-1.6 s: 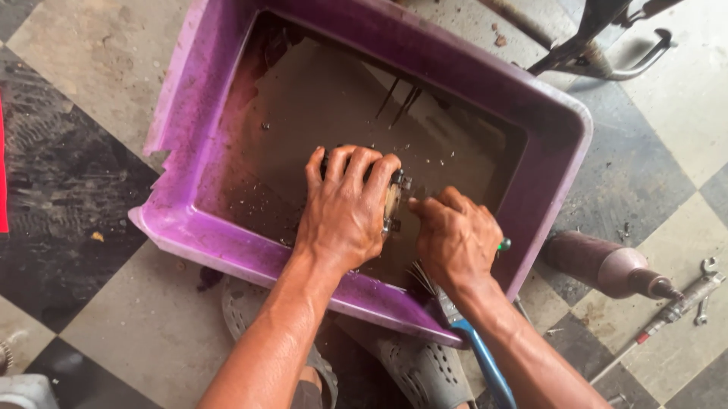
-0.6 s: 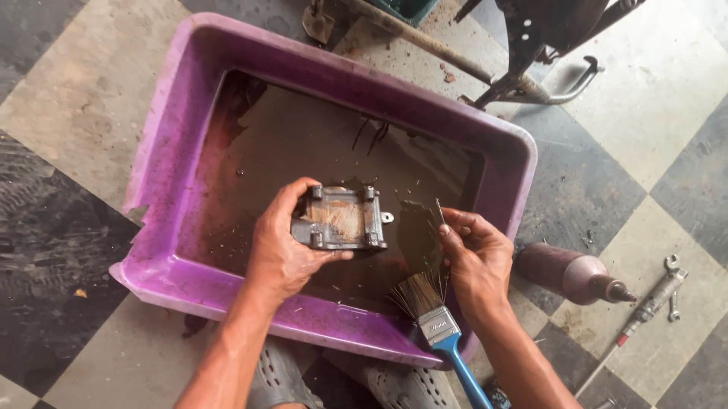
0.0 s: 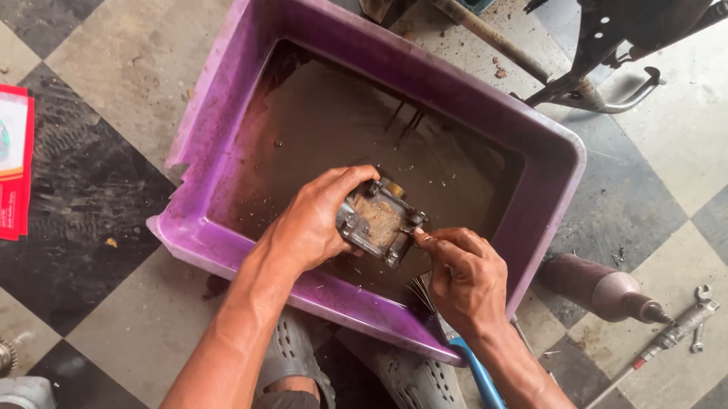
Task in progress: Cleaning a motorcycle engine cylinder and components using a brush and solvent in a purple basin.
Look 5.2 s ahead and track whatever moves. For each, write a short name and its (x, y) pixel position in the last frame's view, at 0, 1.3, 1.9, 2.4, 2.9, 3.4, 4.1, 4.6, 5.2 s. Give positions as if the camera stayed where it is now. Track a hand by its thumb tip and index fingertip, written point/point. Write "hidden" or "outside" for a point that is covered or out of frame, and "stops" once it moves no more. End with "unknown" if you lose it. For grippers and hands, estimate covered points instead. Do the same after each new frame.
finned metal engine cylinder: (375, 218) (386, 229) (392, 224) (389, 237) (402, 232) (398, 227) (401, 229) stops
green-handled screwdriver: (446, 250) (449, 270) (454, 244) (451, 254) (499, 246) (513, 249) (508, 256) (518, 247) (505, 251)
left hand: (371, 247)/(375, 172) (368, 265)/(405, 205) (371, 270)/(407, 204) (378, 274)/(425, 166) (399, 241)/(438, 162) (399, 243)/(439, 162) (404, 249)/(444, 165) (406, 251)/(448, 167) (415, 243)/(442, 162)
right hand: (434, 249)/(416, 235) (420, 249)/(415, 256) (437, 243)/(420, 239) (433, 250)/(427, 249) (490, 250)/(470, 237) (494, 265)/(463, 241) (491, 264)/(462, 242) (479, 261)/(456, 240) (469, 259)/(452, 240)

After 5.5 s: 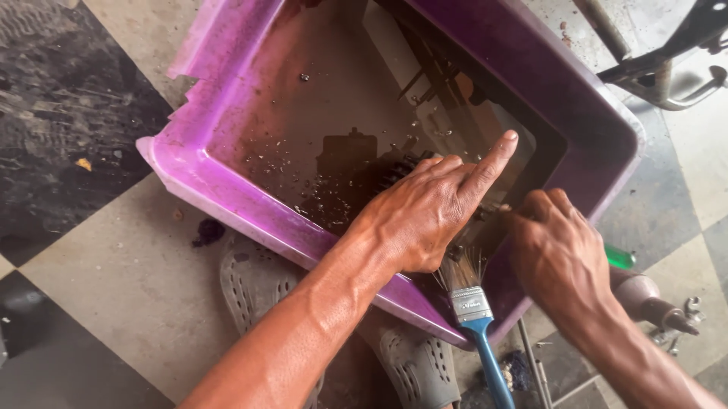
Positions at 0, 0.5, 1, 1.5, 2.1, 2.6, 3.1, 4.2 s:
finned metal engine cylinder: (438, 204) (438, 208) (433, 205) (427, 203) (447, 213) (457, 213) (464, 209) (458, 208)
green-handled screwdriver: (560, 234) (564, 236) (561, 232) (548, 226) (514, 239) (493, 250) (502, 255) (500, 260)
left hand: (432, 224)/(505, 132) (435, 222)/(504, 131) (427, 222)/(506, 134) (425, 219)/(495, 132) (425, 215)/(493, 122) (449, 235)/(471, 111) (458, 245)/(460, 114) (462, 237)/(445, 111)
right hand: (517, 222)/(506, 216) (525, 249)/(500, 217) (513, 237)/(490, 221) (505, 231)/(488, 220) (501, 235)/(481, 234) (484, 235)/(474, 228) (477, 231)/(472, 235) (479, 254)/(456, 230)

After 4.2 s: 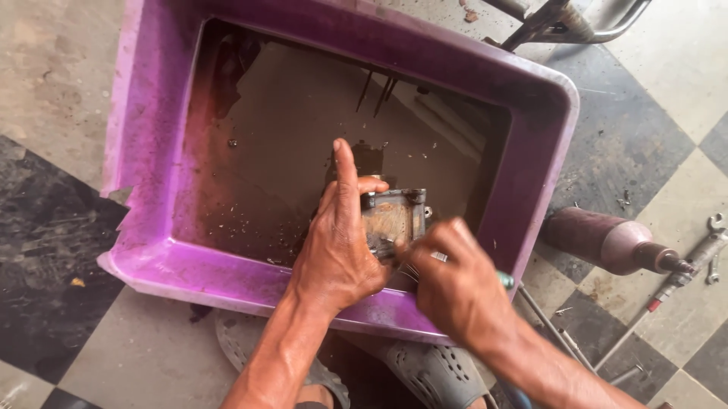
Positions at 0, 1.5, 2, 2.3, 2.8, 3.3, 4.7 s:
finned metal engine cylinder: (387, 225) (389, 229) (389, 236) (347, 227) (337, 227) (328, 224) (357, 226)
green-handled screwdriver: (449, 261) (461, 251) (508, 229) (524, 253) (520, 247) hidden (598, 310)
blue-handled paintbrush: (461, 329) (461, 329) (461, 329) (461, 329) (461, 329) (461, 329) (449, 300)
left hand: (410, 246)/(332, 139) (379, 253)/(362, 148) (395, 273)/(363, 153) (355, 273)/(338, 153) (326, 264)/(317, 192) (325, 262)/(299, 180) (355, 265)/(326, 186)
right hand: (428, 260)/(397, 244) (426, 246)/(405, 233) (475, 230)/(459, 222) (490, 242)/(482, 223) (495, 236)/(474, 212) (456, 238)/(444, 205) (440, 316)/(423, 299)

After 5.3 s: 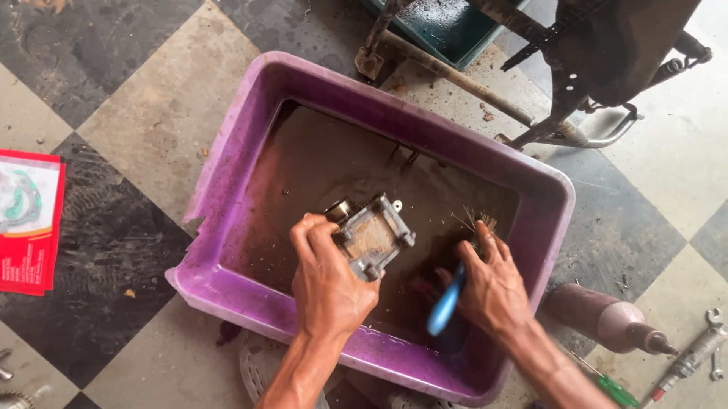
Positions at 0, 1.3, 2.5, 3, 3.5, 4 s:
finned metal engine cylinder: (370, 236) (388, 241) (404, 230) stops
blue-handled paintbrush: (460, 276) (495, 259) (501, 251) (454, 287) (510, 244) (443, 261)
left hand: (377, 257)/(335, 224) (387, 267)/(387, 203) (380, 242)/(396, 195) (376, 239)/(398, 200) (378, 238)/(398, 197) (392, 236)/(403, 193)
right hand: (454, 282)/(458, 245) (443, 265)/(432, 239) (465, 263)/(461, 242) (442, 282)/(434, 259) (462, 238)/(451, 233) (440, 253)/(437, 236)

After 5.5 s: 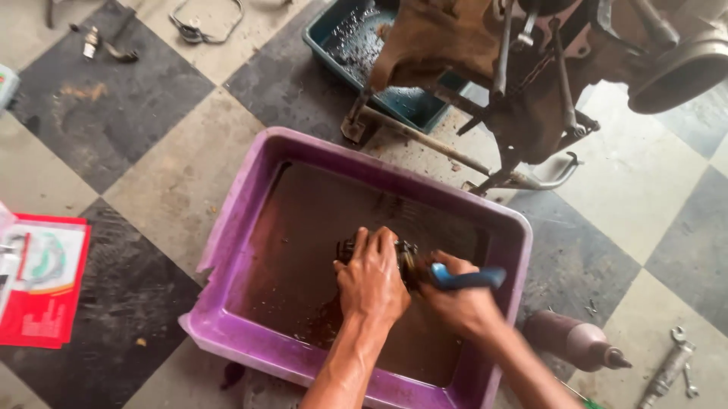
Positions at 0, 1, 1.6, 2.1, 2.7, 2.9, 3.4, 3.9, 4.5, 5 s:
finned metal engine cylinder: (384, 261) (391, 263) (383, 266) (371, 265) (364, 271) (367, 272) (360, 263) (346, 267) (345, 267) (351, 265)
blue-handled paintbrush: (444, 276) (450, 332) (458, 265) (441, 286) (436, 306) (455, 304) (461, 287) (447, 284) (382, 264) (403, 251)
left hand: (389, 270)/(388, 234) (368, 268)/(377, 233) (351, 276)/(369, 235) (352, 284)/(353, 231) (341, 286)/(353, 237) (355, 292)/(350, 243) (344, 290)/(344, 236) (358, 311)/(348, 227) (362, 278)/(338, 240) (376, 283)/(340, 237)
right hand: (432, 272)/(427, 255) (446, 329)/(443, 309) (420, 281)/(405, 267) (424, 290)/(406, 273) (423, 311)/(420, 308) (429, 272)/(434, 257) (449, 283)/(455, 258) (445, 272)/(467, 244) (363, 256)/(364, 240) (375, 267)/(371, 252)

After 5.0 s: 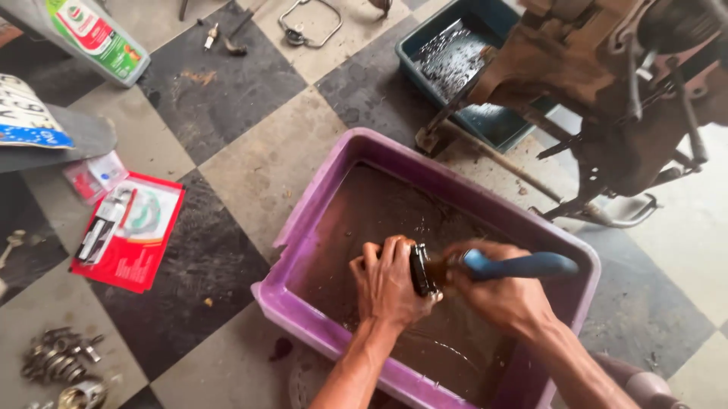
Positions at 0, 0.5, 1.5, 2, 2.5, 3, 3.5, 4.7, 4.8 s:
finned metal engine cylinder: (419, 270) (424, 272) (417, 283) (416, 277) (400, 272) (385, 264) (384, 264) (382, 263) (390, 255)
blue-handled paintbrush: (478, 266) (467, 263) (509, 311) (481, 338) (533, 305) (482, 367) (484, 374) (441, 286) (403, 296)
left hand: (440, 293)/(413, 241) (437, 298)/(416, 249) (424, 315)/(421, 249) (404, 310)/(421, 247) (393, 317)/(404, 231) (384, 302)/(362, 220) (371, 276)/(354, 222) (395, 295)/(354, 211) (390, 292)/(370, 216)
right hand: (448, 276)/(444, 261) (455, 253)/(451, 239) (465, 300)/(459, 276) (466, 347)/(454, 321) (527, 290)/(541, 273) (491, 366)/(471, 331) (494, 372)/(471, 330) (407, 285)/(401, 257) (396, 292)/(379, 271)

